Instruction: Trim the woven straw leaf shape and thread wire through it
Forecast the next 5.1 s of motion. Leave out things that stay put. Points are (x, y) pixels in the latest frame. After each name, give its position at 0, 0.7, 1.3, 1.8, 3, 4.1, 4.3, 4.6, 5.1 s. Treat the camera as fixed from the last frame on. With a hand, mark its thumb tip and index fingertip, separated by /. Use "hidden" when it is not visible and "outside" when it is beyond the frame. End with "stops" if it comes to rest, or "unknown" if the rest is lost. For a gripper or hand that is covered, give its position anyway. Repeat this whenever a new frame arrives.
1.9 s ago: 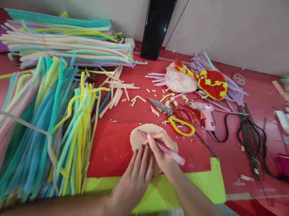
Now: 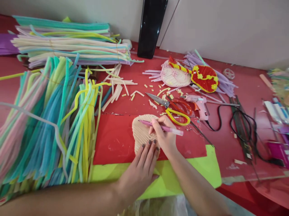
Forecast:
pink pen: (161, 127) (161, 127) (161, 130) (162, 128) (159, 129) (158, 132) stops
right hand: (154, 120)/(156, 128) (152, 121)/(154, 129) (154, 122)/(155, 129) (152, 123)/(153, 128) (151, 124)/(152, 130) (149, 125)/(151, 133) (149, 126)/(151, 133) (149, 127)/(151, 133) (148, 126)/(151, 135)

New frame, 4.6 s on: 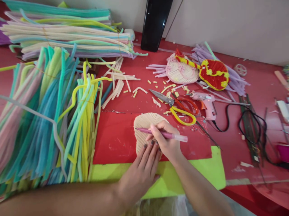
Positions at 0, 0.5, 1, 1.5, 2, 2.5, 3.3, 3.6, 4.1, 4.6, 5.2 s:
pink pen: (162, 134) (162, 135) (161, 135) (161, 135) (162, 135) (161, 137) (242, 131) (271, 158) (233, 154) (208, 141) (215, 144)
left hand: (159, 173)/(159, 151) (160, 173)/(159, 151) (159, 173)/(159, 151) (159, 173)/(159, 151) (159, 173)/(158, 151) (159, 173)/(159, 151) (162, 184)/(165, 160) (166, 208)/(179, 194) (152, 156)/(157, 140) (134, 130)/(131, 113) (134, 130)/(129, 113)
right hand: (152, 127)/(154, 133) (152, 127)/(155, 136) (151, 128)/(154, 137) (152, 128)/(155, 137) (152, 128)/(155, 138) (151, 129)/(155, 140) (249, 117)/(229, 114) (263, 131)/(242, 134) (218, 137)/(208, 144) (191, 134)/(194, 143) (200, 136)/(204, 146)

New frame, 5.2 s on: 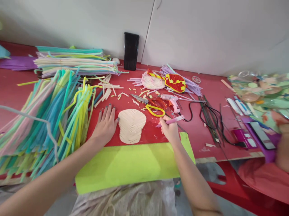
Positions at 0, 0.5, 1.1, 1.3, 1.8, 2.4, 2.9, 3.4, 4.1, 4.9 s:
pink pen: (170, 121) (159, 114) (173, 132) (172, 134) (180, 126) (148, 115) (133, 118) (129, 119) stops
beige woven leaf shape: (131, 125) (131, 125) (131, 125) (131, 125) (131, 125) (129, 122) (126, 118) stops
right hand: (161, 118)/(165, 125) (155, 117)/(157, 123) (162, 127)/(164, 130) (161, 128)/(163, 132) (169, 120)/(169, 125) (139, 109)/(136, 110) (129, 113)/(129, 113) (126, 115)/(124, 115) (126, 116)/(125, 115) (125, 117)/(124, 116)

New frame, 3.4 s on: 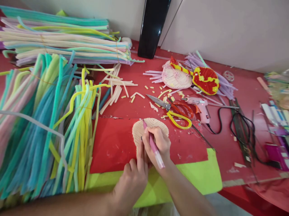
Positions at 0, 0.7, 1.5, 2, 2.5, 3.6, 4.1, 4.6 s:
pink pen: (153, 143) (153, 145) (154, 146) (155, 146) (156, 143) (157, 143) (160, 144) (155, 149)
left hand: (140, 166)/(143, 155) (143, 165)/(142, 154) (141, 165)/(144, 153) (140, 164)/(146, 150) (140, 164)/(145, 150) (145, 165)/(148, 147) (146, 165)/(146, 151) (139, 168)/(146, 153)
right hand: (147, 133)/(145, 135) (146, 134)/(146, 135) (145, 136)/(145, 137) (145, 137)/(146, 138) (146, 138)/(146, 137) (146, 138)/(148, 140) (147, 139)/(150, 143) (145, 141)/(145, 142)

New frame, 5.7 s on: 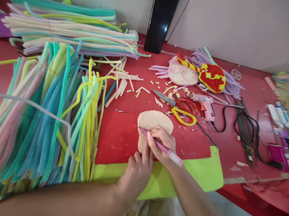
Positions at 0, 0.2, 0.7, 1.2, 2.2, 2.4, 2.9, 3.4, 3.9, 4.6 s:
pink pen: (160, 146) (163, 147) (161, 146) (163, 146) (213, 158) (202, 154) (202, 149) (205, 150) (212, 153) (238, 152)
left hand: (143, 160)/(151, 145) (144, 160)/(150, 146) (143, 160)/(150, 147) (144, 160)/(150, 147) (129, 133)/(134, 124) (134, 125)/(137, 115) (141, 128)/(142, 121) (142, 129)/(141, 122) (138, 136)/(143, 124) (172, 182)/(180, 164)
right hand: (149, 137)/(152, 142) (150, 138)/(153, 144) (150, 138)/(153, 144) (151, 137)/(154, 144) (202, 145)/(197, 140) (193, 142)/(188, 136) (192, 142)/(188, 137) (196, 142)/(194, 134) (205, 141)/(201, 132) (235, 138)/(219, 129)

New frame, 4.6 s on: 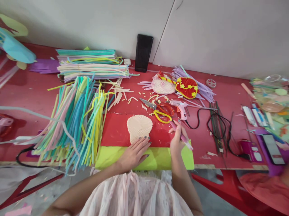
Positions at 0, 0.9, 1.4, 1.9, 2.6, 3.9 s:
pink pen: (182, 135) (143, 124) (142, 125) (141, 127) (136, 130) (137, 129)
left hand: (146, 155)/(151, 144) (141, 147)/(141, 133) (141, 148)/(141, 134) stops
right hand: (179, 127)/(175, 123) (139, 119)/(139, 124) (137, 120)/(138, 125) (137, 121)/(137, 126) (133, 124)/(134, 129) (134, 123)/(134, 127)

